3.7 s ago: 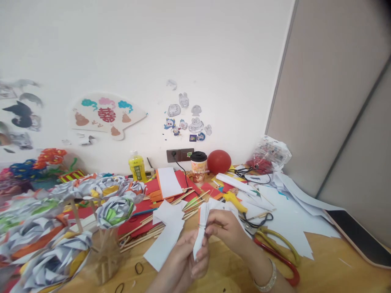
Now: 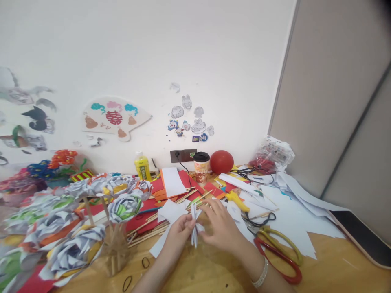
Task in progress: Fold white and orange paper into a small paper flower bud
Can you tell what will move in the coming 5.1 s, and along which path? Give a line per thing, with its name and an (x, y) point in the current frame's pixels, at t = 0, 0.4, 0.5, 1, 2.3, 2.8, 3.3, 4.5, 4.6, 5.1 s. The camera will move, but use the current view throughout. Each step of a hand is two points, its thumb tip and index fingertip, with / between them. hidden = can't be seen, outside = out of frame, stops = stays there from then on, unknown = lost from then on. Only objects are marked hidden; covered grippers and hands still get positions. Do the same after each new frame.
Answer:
left hand: (199, 220)/(198, 223) (203, 235)/(197, 208) (201, 236)/(197, 207) (202, 247)/(195, 210) (193, 228)/(197, 228) (191, 225)/(194, 226) (191, 226)/(193, 228) (198, 221)/(196, 218) (196, 221)/(192, 216) (198, 219)/(198, 235)
right hand: (201, 232)/(197, 210) (202, 225)/(200, 225) (201, 225)/(199, 226) (202, 224)/(201, 230) (201, 226)/(200, 230) (201, 220)/(202, 210) (198, 222)/(195, 217) (200, 220)/(198, 221) stops

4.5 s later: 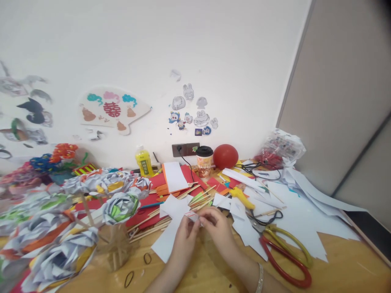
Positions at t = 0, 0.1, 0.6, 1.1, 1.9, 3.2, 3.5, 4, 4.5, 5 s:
left hand: (200, 219)/(198, 215) (198, 219)/(194, 212) (201, 217)/(200, 232) (197, 221)/(195, 235) (200, 223)/(200, 237) (203, 231)/(197, 208) (201, 233)/(198, 217) (188, 226)/(195, 223) (193, 223)/(197, 225) (195, 215)/(190, 210)
right hand: (202, 218)/(200, 219) (202, 218)/(200, 219) (204, 217)/(201, 217) (202, 216)/(199, 223) (204, 215)/(205, 224) (205, 209)/(201, 217) (200, 219)/(199, 202) (202, 232)/(198, 215) (203, 227)/(197, 222) (201, 221)/(199, 223)

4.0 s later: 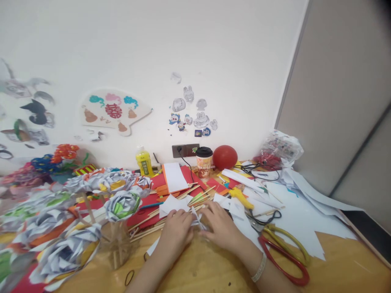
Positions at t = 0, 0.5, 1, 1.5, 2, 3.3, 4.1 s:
folded white and orange paper flower bud: (199, 223) (199, 225) (196, 219) (202, 233) (201, 233) (197, 217) (199, 224)
left hand: (188, 225)/(195, 222) (193, 222)/(196, 225) (195, 214)/(190, 210) (206, 226)/(203, 234) (207, 226)/(205, 231) (195, 219)/(194, 218) (196, 221)/(194, 221)
right hand: (202, 232)/(198, 215) (202, 226)/(197, 222) (201, 220)/(199, 222) (203, 216)/(201, 218) (203, 215)/(202, 219) (202, 220)/(199, 217) (202, 220)/(200, 217)

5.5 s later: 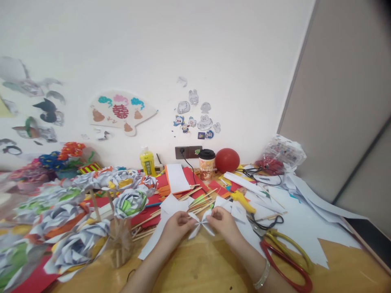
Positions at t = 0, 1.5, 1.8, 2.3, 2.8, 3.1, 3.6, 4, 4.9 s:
folded white and orange paper flower bud: (201, 224) (200, 231) (201, 224) (201, 238) (201, 241) (201, 241) (203, 239) (198, 236) (196, 225)
left hand: (197, 221)/(191, 219) (201, 224)/(197, 222) (198, 223)/(196, 224) (203, 230)/(197, 230) (200, 234)/(198, 232) (201, 236)/(197, 235) (196, 234)/(199, 234) (197, 223)/(198, 225) (194, 214)/(191, 221)
right hand: (205, 218)/(211, 219) (201, 222)/(205, 222) (202, 221)/(205, 221) (200, 227)/(203, 225) (203, 235)/(202, 229) (202, 235)/(201, 229) (204, 231)/(201, 231) (204, 231)/(196, 231) (205, 221)/(203, 214)

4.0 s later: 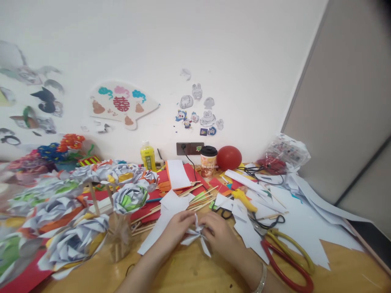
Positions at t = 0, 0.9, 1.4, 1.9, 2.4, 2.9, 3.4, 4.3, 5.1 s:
folded white and orange paper flower bud: (199, 233) (197, 221) (202, 223) (201, 224) (200, 221) (201, 222) (199, 235) (196, 242) (191, 238)
left hand: (198, 220)/(198, 222) (195, 211)/(191, 218) (201, 219)/(204, 218) (201, 221)/(199, 224) (200, 219)/(198, 221) (200, 219)/(199, 220) (199, 227)/(198, 229) (195, 234)/(197, 232) (200, 222)/(195, 227)
right hand: (204, 228)/(197, 228) (206, 219)/(203, 211) (206, 218)/(206, 209) (204, 219)/(207, 216) (205, 216)/(204, 217) (205, 219)/(206, 218) (202, 230)/(206, 226) (203, 233)/(202, 234) (201, 232)/(194, 233)

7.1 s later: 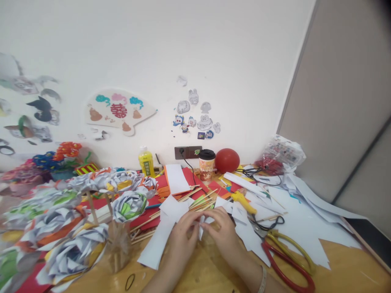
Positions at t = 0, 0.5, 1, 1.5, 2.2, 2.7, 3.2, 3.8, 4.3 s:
folded white and orange paper flower bud: (202, 225) (205, 223) (204, 228) (203, 232) (201, 254) (202, 252) (203, 249) (199, 246) (197, 246)
left hand: (198, 223)/(203, 215) (199, 225)/(202, 219) (198, 226)/(202, 228) (202, 228)/(202, 230) (206, 239)/(201, 237) (203, 235)/(199, 237) (201, 237)/(199, 238) (200, 223)/(195, 233) (200, 223)/(194, 232)
right hand: (203, 222)/(201, 216) (205, 221)/(206, 219) (203, 226)/(204, 227) (203, 230)/(208, 230) (204, 239)/(208, 237) (206, 236)/(210, 238) (206, 231)/(207, 239) (203, 232)/(202, 242) (200, 244)/(196, 247)

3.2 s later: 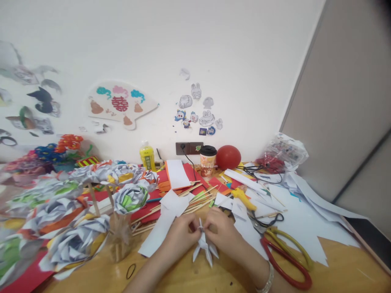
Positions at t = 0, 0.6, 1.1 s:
left hand: (200, 231)/(199, 231) (200, 217)/(195, 226) (200, 217)/(194, 226)
right hand: (206, 225)/(207, 232) (202, 226)/(201, 236) (200, 237)/(196, 240)

